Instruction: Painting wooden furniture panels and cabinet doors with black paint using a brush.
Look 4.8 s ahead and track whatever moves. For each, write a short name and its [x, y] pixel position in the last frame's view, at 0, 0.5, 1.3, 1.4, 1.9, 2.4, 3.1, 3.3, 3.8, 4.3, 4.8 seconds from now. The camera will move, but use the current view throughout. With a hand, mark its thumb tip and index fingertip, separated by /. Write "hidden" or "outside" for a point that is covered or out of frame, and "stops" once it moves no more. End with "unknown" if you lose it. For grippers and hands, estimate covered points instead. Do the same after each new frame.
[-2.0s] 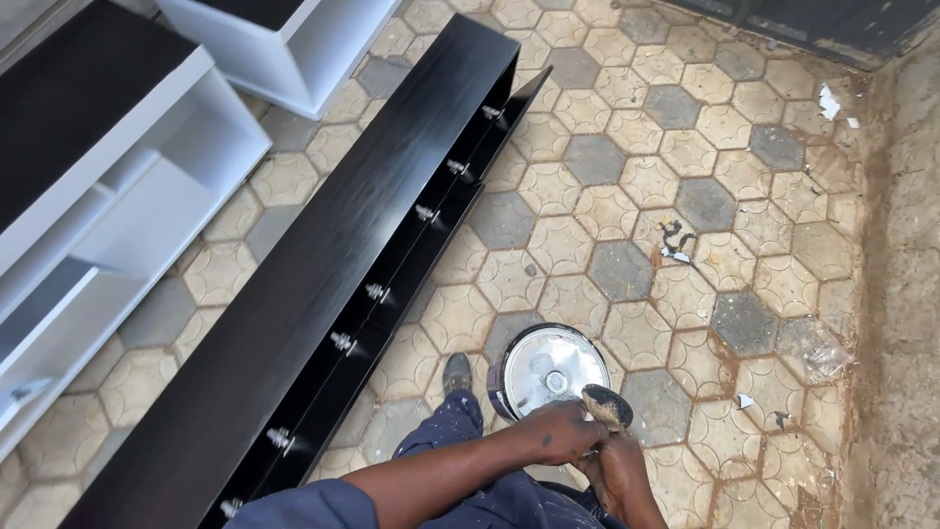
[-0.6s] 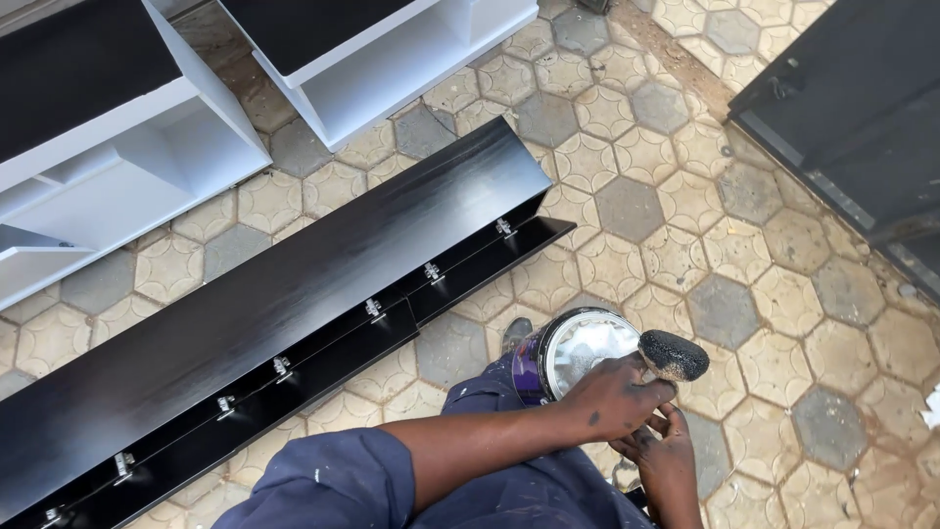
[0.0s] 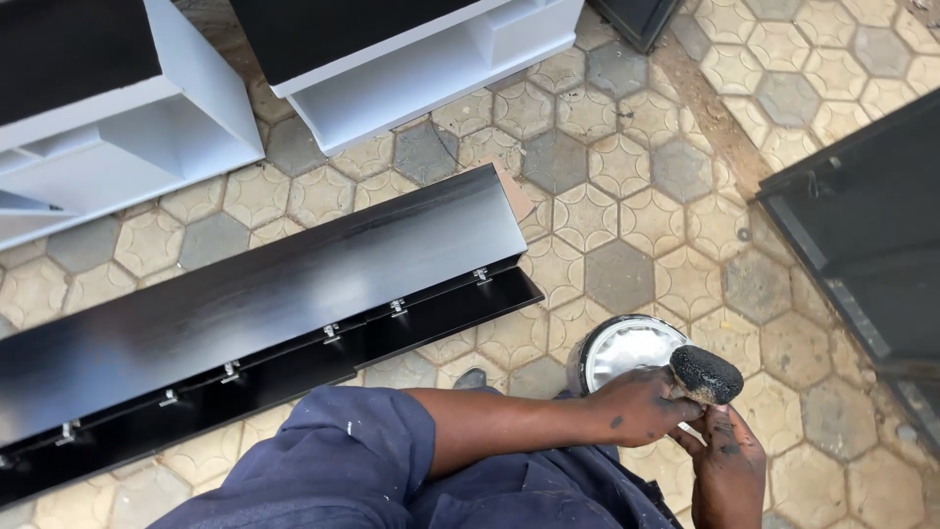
purple paint can: [624, 364] [731, 249] [680, 54] [673, 44] outside [626, 4] [596, 137] [588, 181] [586, 194] stops
round metal can lid: [636, 361] [751, 236] [694, 32] [686, 21] outside outside [599, 126] [590, 175] [589, 192] [621, 177] [625, 164]
black-stained painting sponge: [703, 376] [816, 209] outside outside outside outside [568, 71] [565, 140] [563, 181] [577, 190] [572, 206]
left hand: [697, 406]/[685, 424] [835, 235]/[801, 258] outside/[739, 9] outside outside outside [610, 111]/[604, 117] [589, 162]/[589, 165] [617, 173]/[621, 177] [633, 160]/[636, 157] [640, 144]/[641, 141]
right hand: [721, 401]/[693, 392] [824, 235]/[802, 225] outside outside outside outside [561, 64]/[559, 79] [553, 133]/[554, 147] [553, 178]/[556, 186] [579, 188]/[569, 195] [573, 201]/[570, 199]

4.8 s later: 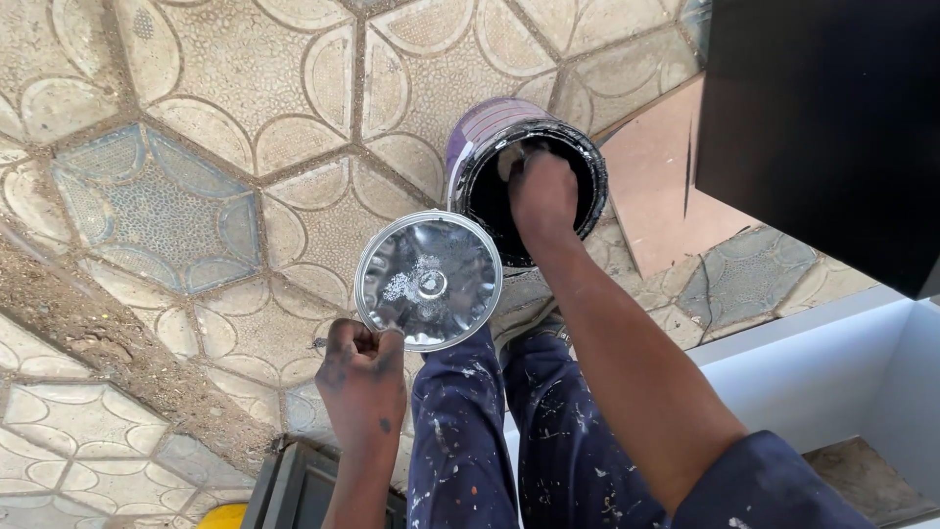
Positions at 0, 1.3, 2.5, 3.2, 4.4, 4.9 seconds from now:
round metal can lid: [429, 281] [391, 304] [369, 305] [481, 248] [506, 229] [506, 229]
black-stained painting sponge: [520, 159] [487, 232] [485, 252] [573, 294] outside outside
left hand: [384, 342]/[381, 349] [359, 365]/[354, 388] [356, 352]/[351, 374] [449, 305]/[445, 304] [846, 416]/[813, 400] outside
right hand: [523, 172]/[523, 179] [494, 216]/[482, 229] [510, 248]/[486, 242] [603, 290]/[582, 274] outside outside

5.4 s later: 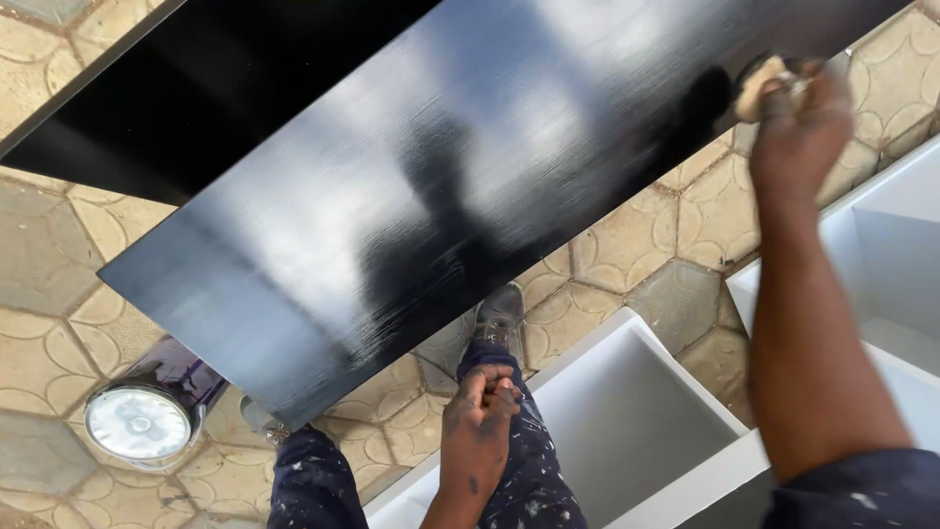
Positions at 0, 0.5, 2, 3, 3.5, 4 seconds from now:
black-stained painting sponge: [768, 88] [498, 242] [734, 156] [163, 511] [139, 493] [199, 446]
left hand: [505, 384]/[514, 373] [377, 423]/[391, 409] [535, 384]/[544, 379] outside outside [85, 508]/[95, 495]
right hand: [777, 83]/[793, 75] [508, 243]/[521, 231] [738, 152]/[752, 141] [149, 518]/[186, 486] [148, 495]/[139, 474] [225, 421]/[200, 446]

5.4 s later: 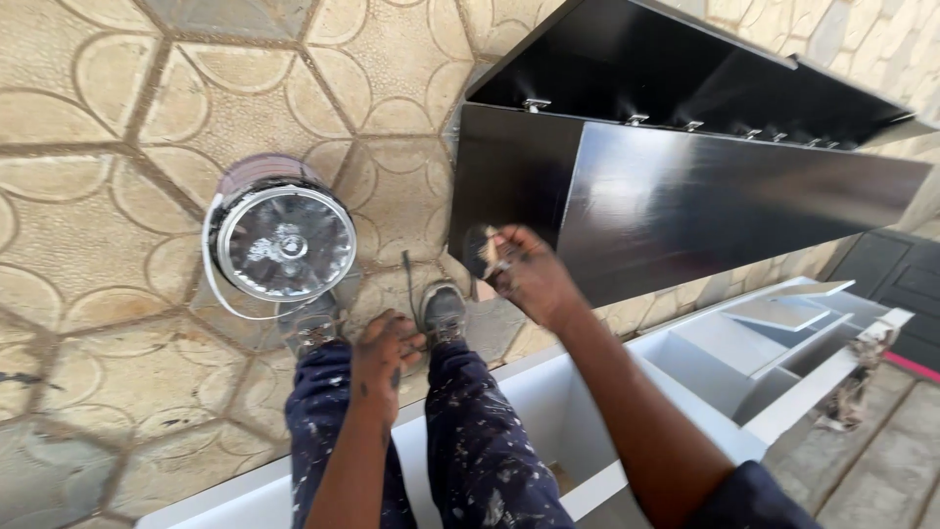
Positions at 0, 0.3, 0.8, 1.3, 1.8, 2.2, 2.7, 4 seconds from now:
purple paint can: [280, 232] [280, 232] [280, 232] [280, 232] [280, 232] [268, 226] outside hidden
round metal can lid: [289, 244] [289, 244] [289, 244] [289, 244] [289, 244] [276, 236] outside hidden
black-stained painting sponge: [485, 251] [541, 128] [534, 100] [528, 74] [453, 326] [392, 280] [501, 407] hidden
left hand: [397, 318]/[399, 313] [474, 327]/[477, 308] [433, 320]/[438, 307] [445, 315]/[450, 300] [358, 318]/[345, 312] [237, 306]/[226, 300] outside unknown
right hand: [496, 239]/[497, 237] [540, 123]/[547, 108] [511, 340]/[501, 341] [537, 67]/[543, 58] [456, 323]/[457, 316] [410, 279]/[402, 288] [505, 407]/[535, 416] unknown

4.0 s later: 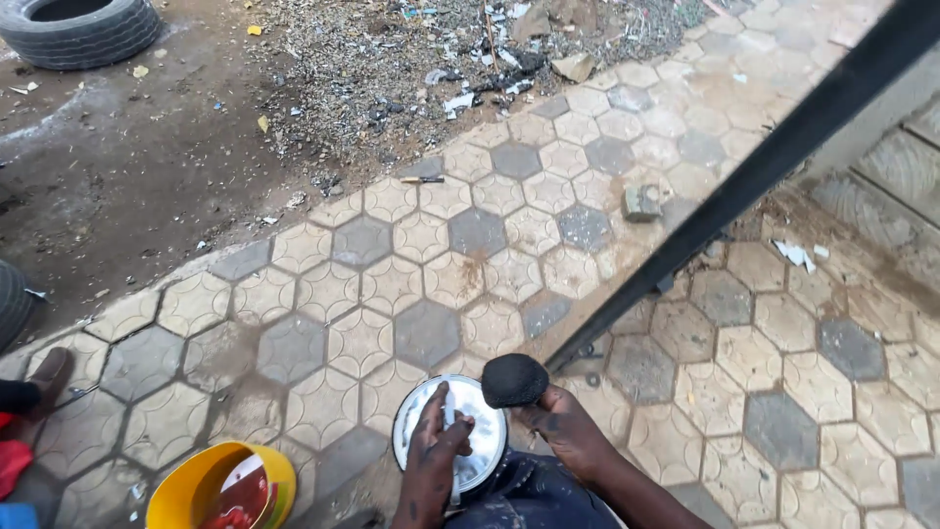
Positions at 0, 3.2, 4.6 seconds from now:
purple paint can: [448, 433] outside [807, 32]
round metal can lid: [449, 433] outside [814, 25]
black-stained painting sponge: [514, 384] outside [794, 37]
left hand: [466, 416]/[444, 381] outside [798, 35]/[796, 38]
right hand: [509, 407]/[502, 378] outside [798, 72]/[796, 82]

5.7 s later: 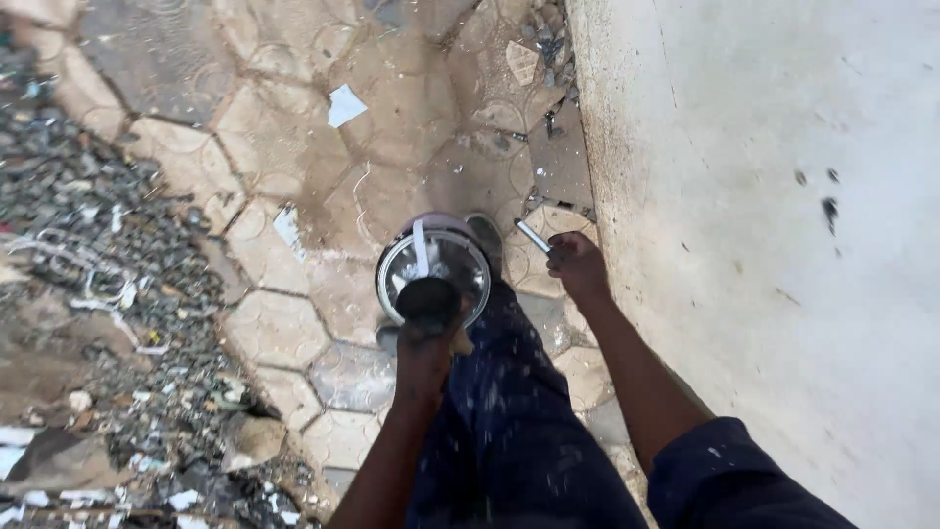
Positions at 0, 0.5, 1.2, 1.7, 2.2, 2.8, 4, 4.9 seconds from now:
purple paint can: [432, 270] outside outside outside outside [9, 522] hidden hidden
round metal can lid: [433, 279] outside outside outside outside [16, 524] hidden hidden
black-stained painting sponge: [429, 307] outside outside outside outside outside hidden hidden
silver and black marker pen: [535, 237] outside outside hidden hidden hidden hidden hidden
left hand: [477, 304]/[459, 316] outside outside outside outside [77, 528]/[100, 492] unknown
right hand: [551, 249]/[550, 241] outside outside outside outside/[451, 510] [430, 398]/[422, 335] unknown

